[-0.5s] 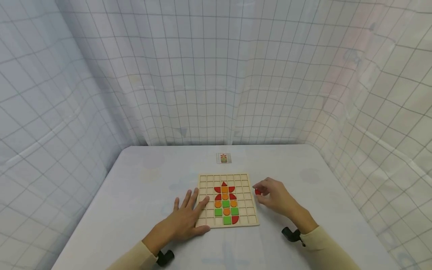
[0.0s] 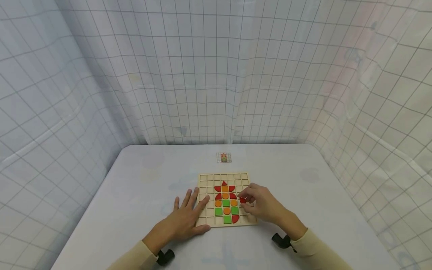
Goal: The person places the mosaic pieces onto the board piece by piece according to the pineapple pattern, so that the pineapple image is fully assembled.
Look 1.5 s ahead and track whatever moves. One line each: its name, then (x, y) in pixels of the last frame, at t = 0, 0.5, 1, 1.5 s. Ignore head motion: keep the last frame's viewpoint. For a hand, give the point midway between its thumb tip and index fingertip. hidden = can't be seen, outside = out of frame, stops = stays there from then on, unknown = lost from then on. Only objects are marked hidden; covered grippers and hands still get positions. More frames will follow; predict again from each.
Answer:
red quarter-circle mosaic piece: (243, 200) (229, 212) (221, 218) hidden
right hand: (233, 202) (220, 213) (211, 219) unknown

